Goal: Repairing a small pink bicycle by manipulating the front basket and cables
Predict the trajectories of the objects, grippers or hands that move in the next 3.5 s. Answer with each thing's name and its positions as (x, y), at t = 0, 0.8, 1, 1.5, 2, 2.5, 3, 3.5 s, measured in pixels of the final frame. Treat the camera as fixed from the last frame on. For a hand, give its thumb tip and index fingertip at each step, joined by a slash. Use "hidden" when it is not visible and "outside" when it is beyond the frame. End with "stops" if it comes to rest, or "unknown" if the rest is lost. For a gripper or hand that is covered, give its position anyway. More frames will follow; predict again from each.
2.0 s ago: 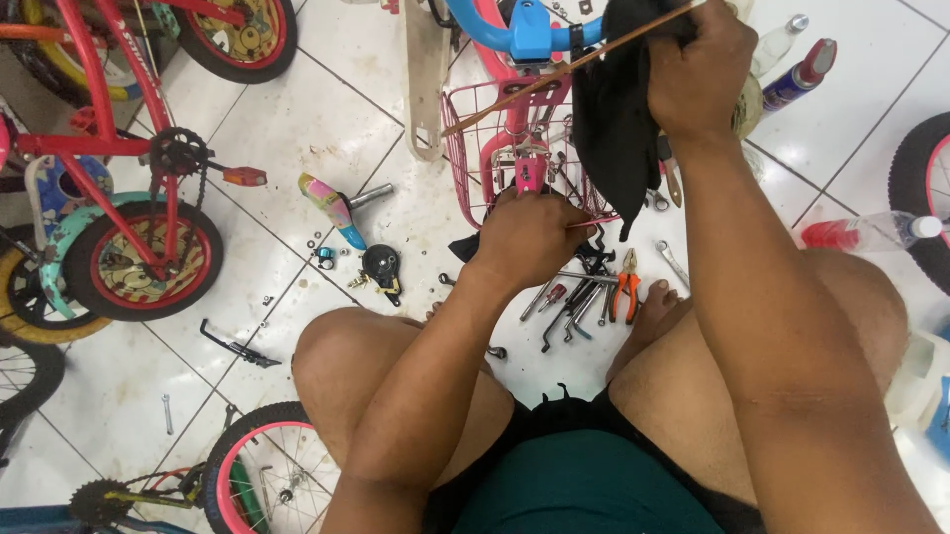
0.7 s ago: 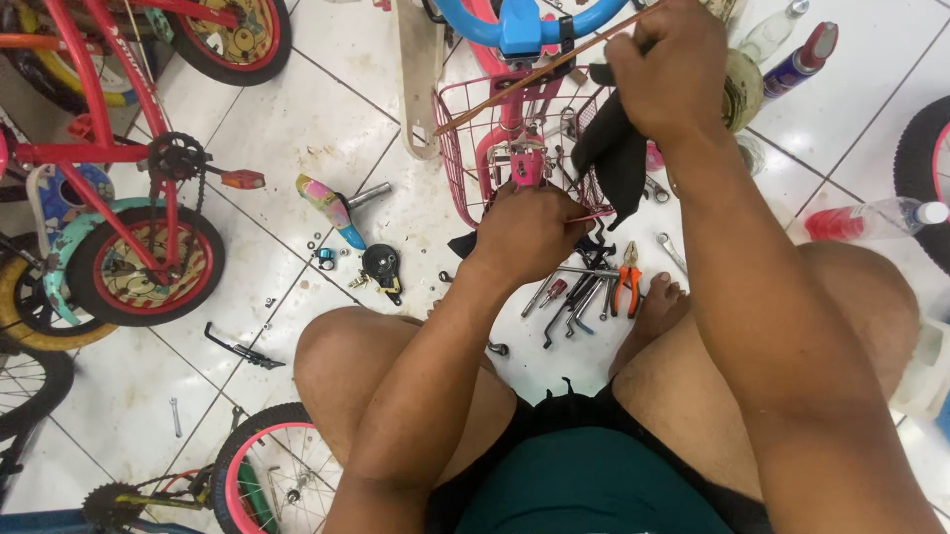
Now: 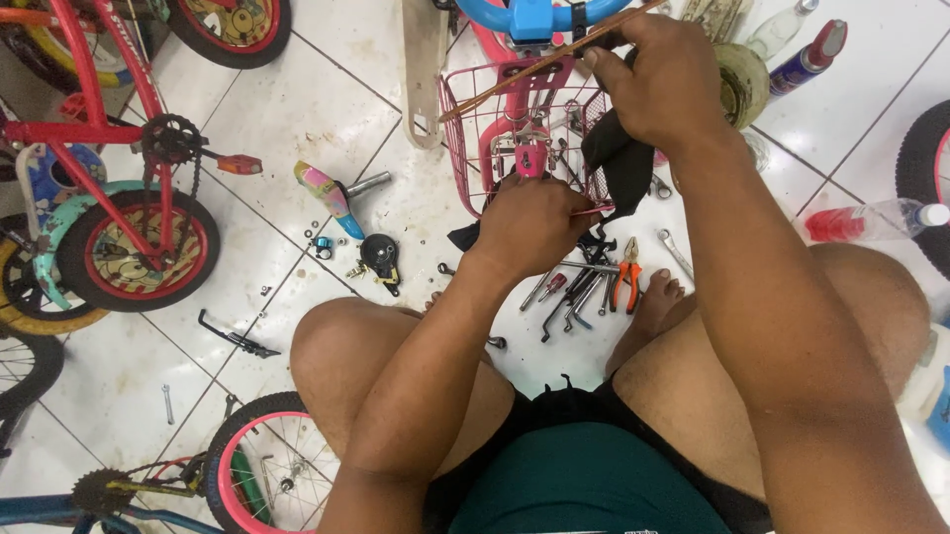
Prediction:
black cloth rag: (619, 151) (602, 133) (609, 177) (642, 359) (572, 335) (504, 311) hidden hidden
red-handled screwdriver: (552, 286) (552, 286) (552, 286) hidden hidden hidden (705, 38) outside
left hand: (596, 211)/(574, 225) (552, 126)/(611, 106) (480, 135)/(606, 128) (566, 303)/(534, 317) (533, 286)/(511, 294) (583, 231)/(587, 241) (563, 63)/(584, 60) (582, 44)/(608, 42)
right hand: (588, 53)/(592, 30) (588, 130)/(572, 108) (603, 153)/(585, 121) (545, 309)/(535, 292) (538, 286)/(538, 253) (564, 294)/(565, 289) (690, 72)/outside outside

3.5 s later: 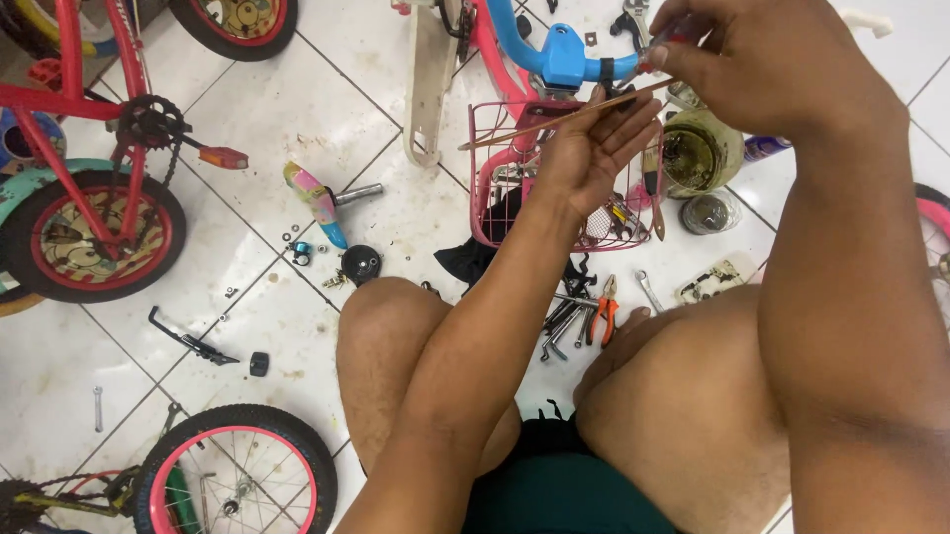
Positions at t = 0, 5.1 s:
left hand: (602, 92)/(625, 93) (781, 334)/(767, 305)
right hand: (657, 57)/(663, 41) (624, 44)/(627, 45)

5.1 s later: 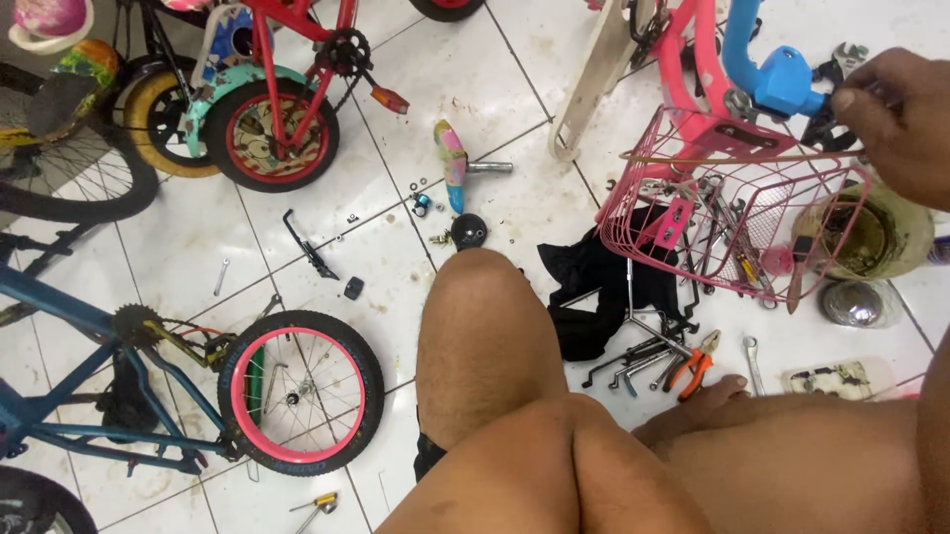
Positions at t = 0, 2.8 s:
right hand: (849, 86)/(850, 89) (907, 50)/outside

